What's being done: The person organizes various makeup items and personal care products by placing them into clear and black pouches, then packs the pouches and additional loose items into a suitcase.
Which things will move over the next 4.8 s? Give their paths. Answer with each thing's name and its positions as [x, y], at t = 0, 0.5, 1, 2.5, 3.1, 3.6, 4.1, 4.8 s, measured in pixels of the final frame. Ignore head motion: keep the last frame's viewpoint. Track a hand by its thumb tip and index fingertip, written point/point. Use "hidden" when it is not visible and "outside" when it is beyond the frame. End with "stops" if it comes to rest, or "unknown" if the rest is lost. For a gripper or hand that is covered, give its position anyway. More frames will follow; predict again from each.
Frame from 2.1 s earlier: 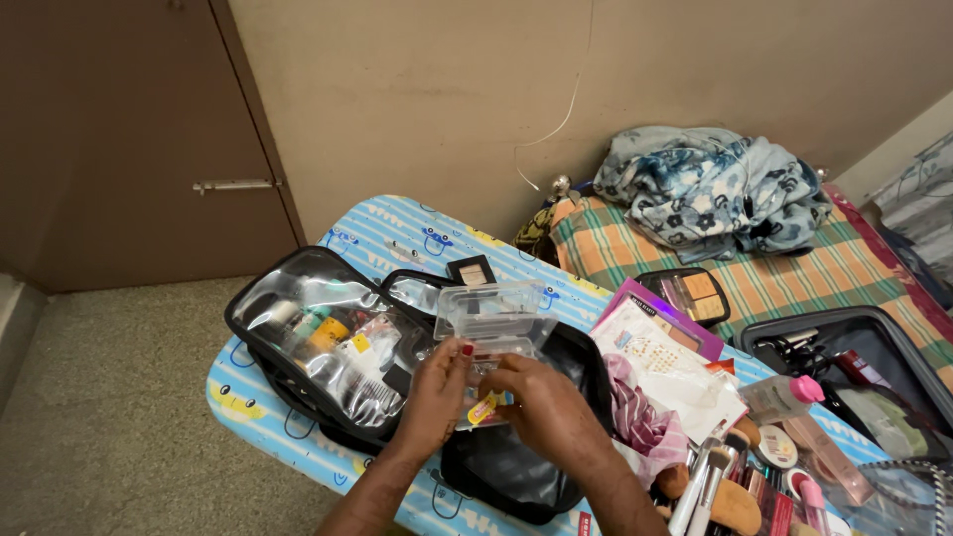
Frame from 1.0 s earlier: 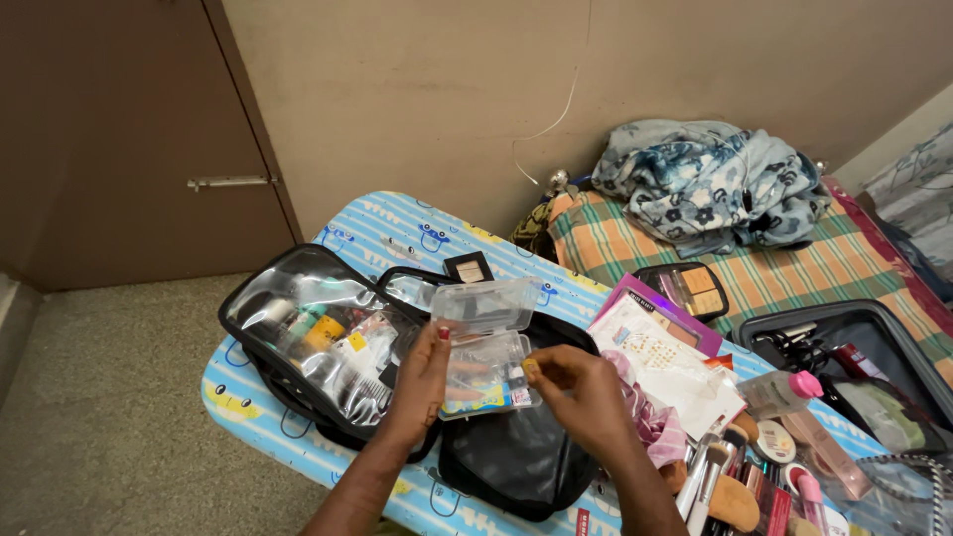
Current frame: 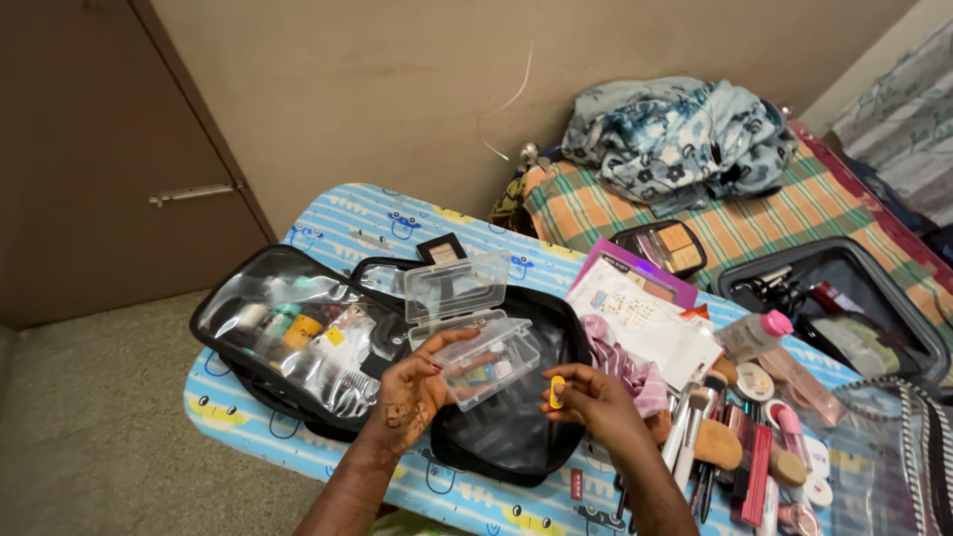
clear hinged box of pins with blue and yellow packet: [459, 305] [459, 305] [459, 305] [459, 305] [458, 336] [465, 363] [469, 355] [482, 385]
small flat clear plastic case: [485, 362] [512, 363] [522, 376] [528, 367] [565, 355] [537, 360] [532, 352] [532, 352]
small yellow tube: [557, 392] [584, 481] [571, 484] stops
left hand: [436, 363]/[474, 333] [465, 344]/[497, 338] [509, 393]/[518, 352] [455, 333]/[460, 312] [411, 311]/[416, 275] [395, 386]/[451, 353] [463, 417]/[460, 336] [484, 385]/[474, 352]
right hand: [557, 386]/[546, 377] [581, 489]/[587, 473] [594, 437]/[602, 414] [558, 376]/[561, 346] [571, 375]/[593, 348] [537, 390]/[534, 365] [518, 359]/[520, 339] [527, 368]/[523, 324]

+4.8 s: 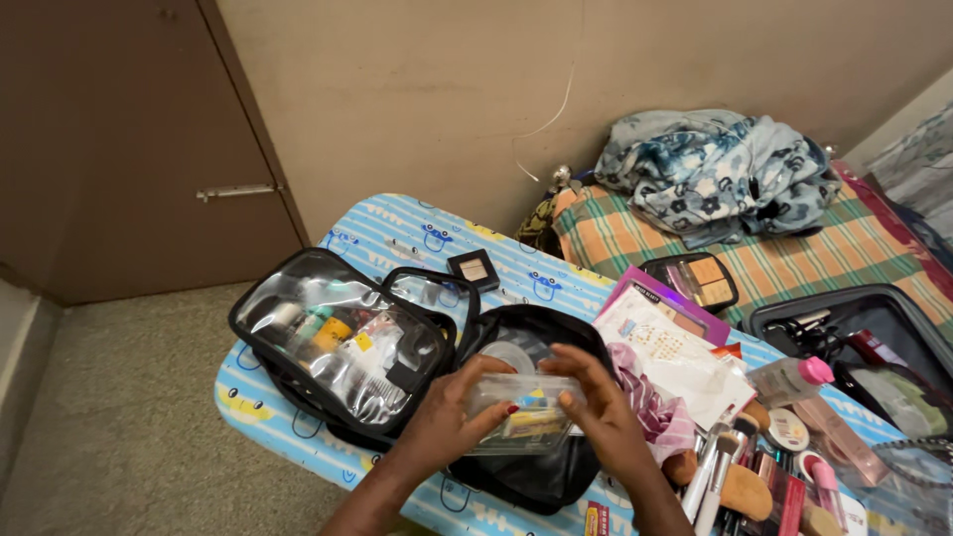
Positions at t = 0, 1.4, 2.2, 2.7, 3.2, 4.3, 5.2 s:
black makeup pouch with clear top, filled with toiletries: [340, 342] [346, 337] [343, 324] [324, 332] [342, 335] [355, 330] [342, 333]
clear hinged box of pins with blue and yellow packet: [521, 412] [450, 397] [288, 364] [257, 296] [239, 257] [214, 257] [214, 257]
small flat clear plastic case: [560, 380] [560, 380] [560, 380] [560, 380] [560, 380] [522, 398] [306, 305]
left hand: [514, 410]/[506, 375] [284, 343]/[230, 336] [315, 245]/[341, 254] [320, 234]/[350, 250] [301, 310]/[328, 320] [302, 302]/[329, 306] [282, 325]/[298, 340]
right hand: [558, 396]/[555, 351] [490, 414]/[495, 366] [434, 442]/[420, 389] [343, 330]/[338, 308] [345, 372]/[348, 322] [551, 403]/[561, 369] [412, 338]/[428, 327]

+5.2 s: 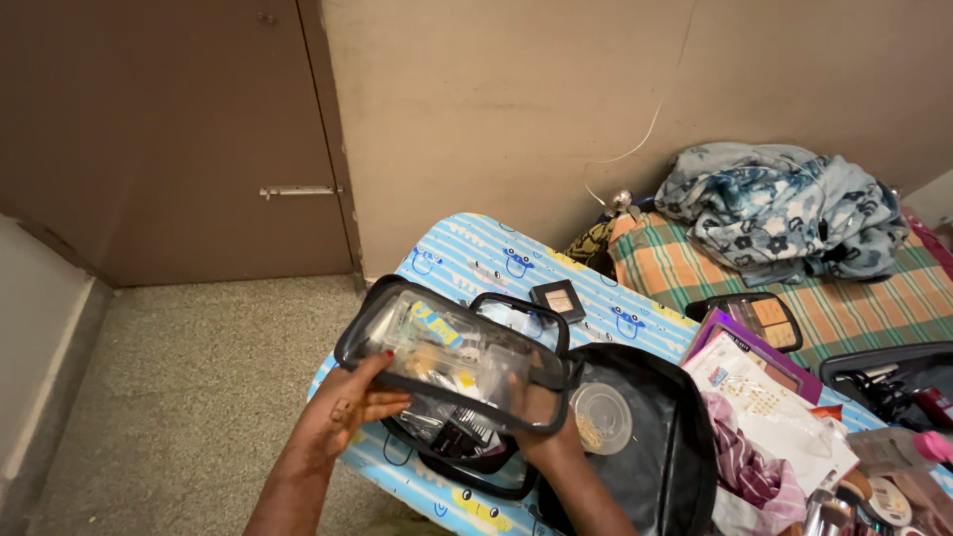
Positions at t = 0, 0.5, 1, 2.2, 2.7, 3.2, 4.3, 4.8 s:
small flat clear plastic case: [524, 390] [501, 353] stops
left hand: [386, 356]/[394, 370] [377, 373]/[356, 390] [378, 382]/[368, 321] [374, 444]/[336, 405] [351, 338]/[363, 300] [369, 338]/[382, 325] [329, 336]/[329, 337] [357, 433]/[361, 436]
right hand: [513, 379]/[524, 366] [556, 419]/[561, 397] [498, 478]/[466, 396] [544, 379]/[523, 301] [527, 289]/[519, 282] [506, 291]/[481, 296] [403, 308]/[411, 305] [413, 296]/[419, 296]

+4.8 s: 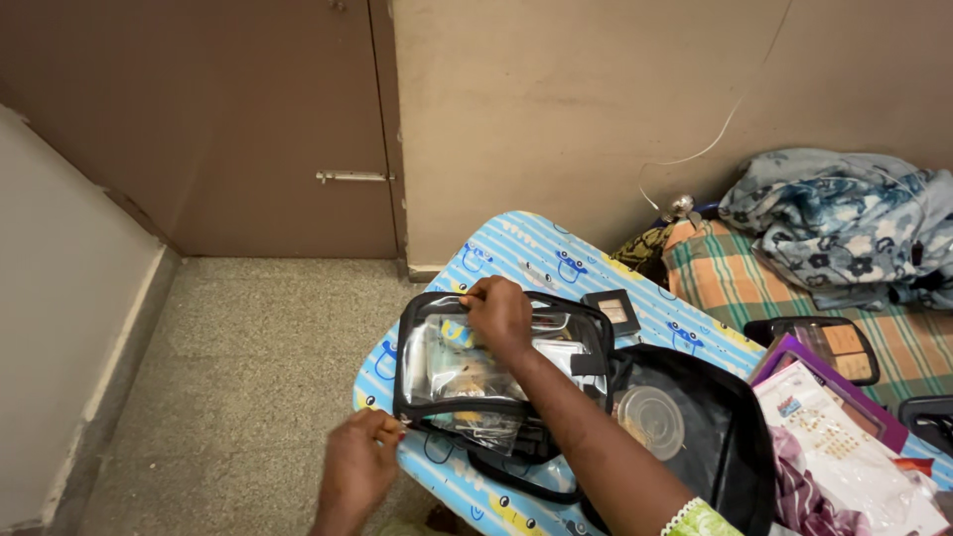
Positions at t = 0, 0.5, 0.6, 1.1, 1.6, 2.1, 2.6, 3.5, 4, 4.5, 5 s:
black makeup pouch with clear top, filled with toiletries: [499, 366] [500, 365] [503, 366] [495, 367] [486, 368] [484, 366] [476, 370] [464, 377] [473, 383] [510, 366] [850, 482]
clear hinged box of pins with blue and yellow packet: [462, 342] [462, 342] [462, 342] [462, 342] [462, 342] [462, 342] [462, 342] [462, 342] [511, 353] [592, 328] outside
small flat clear plastic case: [560, 362] [560, 362] [560, 362] [560, 362] [560, 362] [560, 362] [560, 362] [560, 362] [621, 409] [749, 470] outside
left hand: [398, 430]/[401, 433] [427, 438]/[424, 436] [418, 434]/[415, 435] [408, 399]/[398, 424] [388, 388]/[386, 398] [482, 430]/[490, 467] [517, 441]/[514, 465] [455, 434]/[416, 438] [455, 404]/[436, 386] [465, 388]/[456, 361] [791, 435]/[756, 388]
right hand: [463, 298]/[469, 298] [467, 402]/[433, 385] [456, 455]/[426, 427] [441, 441]/[439, 441] [579, 446]/[574, 435] [603, 433]/[602, 427] [607, 428]/[604, 421] [639, 367]/[644, 351] [644, 424]/[649, 405] [719, 457]/[700, 417] outside/[867, 511]

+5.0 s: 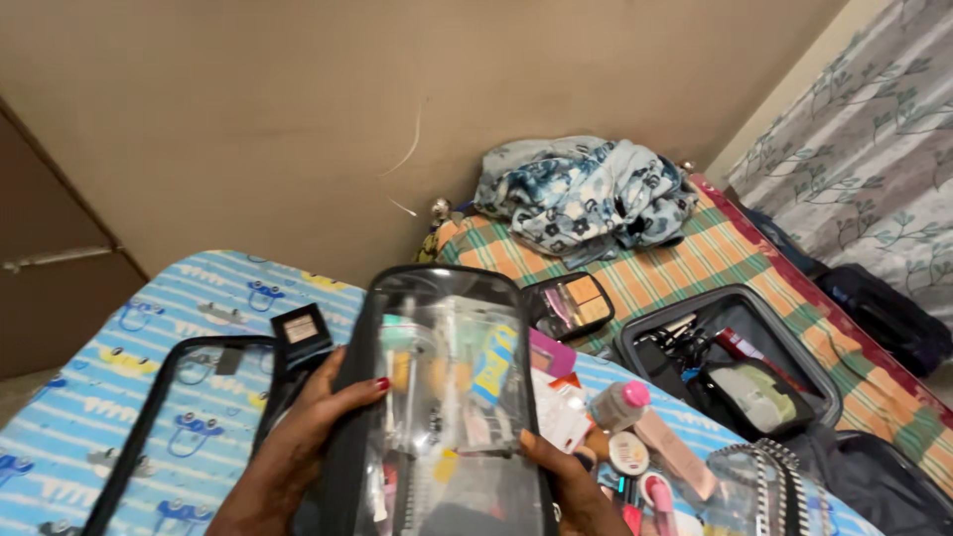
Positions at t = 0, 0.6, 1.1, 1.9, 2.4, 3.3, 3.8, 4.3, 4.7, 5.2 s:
black makeup pouch with clear top, filled with toiletries: [442, 409] [596, 276] [595, 268] [575, 281] [573, 282] [576, 269] stops
clear hinged box of pins with blue and yellow packet: [484, 372] [648, 253] [627, 254] [598, 274] [594, 279] [598, 264] stops
small flat clear plastic case: [476, 494] [597, 285] [591, 268] [570, 280] [566, 281] hidden hidden hidden hidden hidden
small round clear container: [326, 422] [326, 422] [326, 422] [326, 422] [326, 422] [326, 422] [341, 432] [388, 418] [450, 389] [575, 278]
left hand: [376, 388]/[375, 352] [546, 260]/[529, 245] [562, 261]/[561, 245] [543, 277]/[546, 247] [539, 290]/[535, 274] [453, 344]/[459, 339] [338, 473]/[337, 376] [410, 441]/[365, 382] [463, 412]/[436, 341] [535, 317]/[534, 256]
right hand: [521, 430]/[499, 425] [629, 293]/[618, 294] [607, 282]/[602, 284] [587, 304]/[584, 304] [600, 307]/[598, 300] [495, 388]/[492, 373] [409, 464]/[402, 441] [407, 452]/[421, 395] [462, 436]/[463, 352] [567, 306]/[585, 247]

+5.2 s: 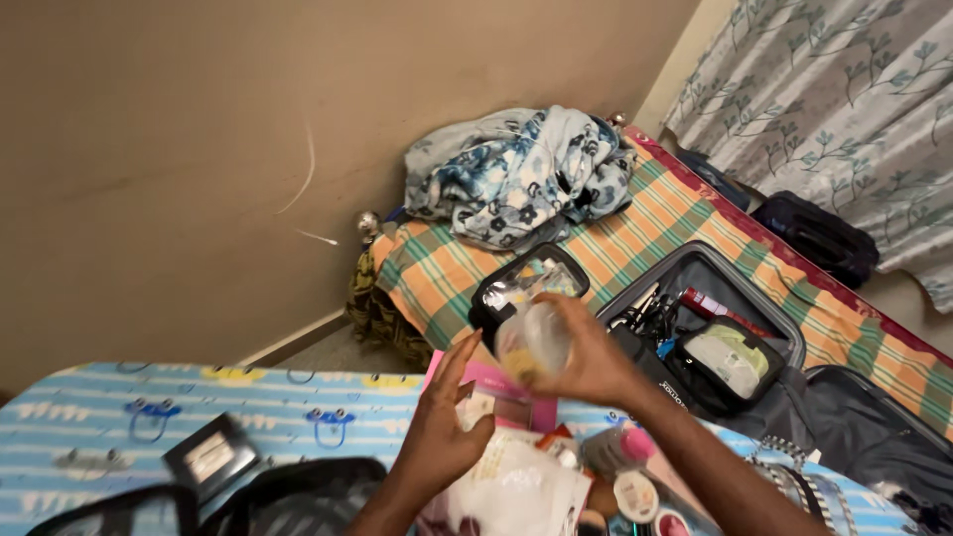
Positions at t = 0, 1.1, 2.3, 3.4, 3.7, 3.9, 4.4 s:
small round clear container: [533, 344] [554, 367] hidden hidden hidden [581, 352] [581, 352]
left hand: [492, 417]/[476, 334] [545, 331]/[553, 319] [577, 314]/[587, 301] outside outside outside [931, 453]/[935, 441]
right hand: [530, 384]/[538, 300] [535, 369]/[566, 343] [576, 312]/[577, 305] outside outside outside [950, 456]/[941, 434]

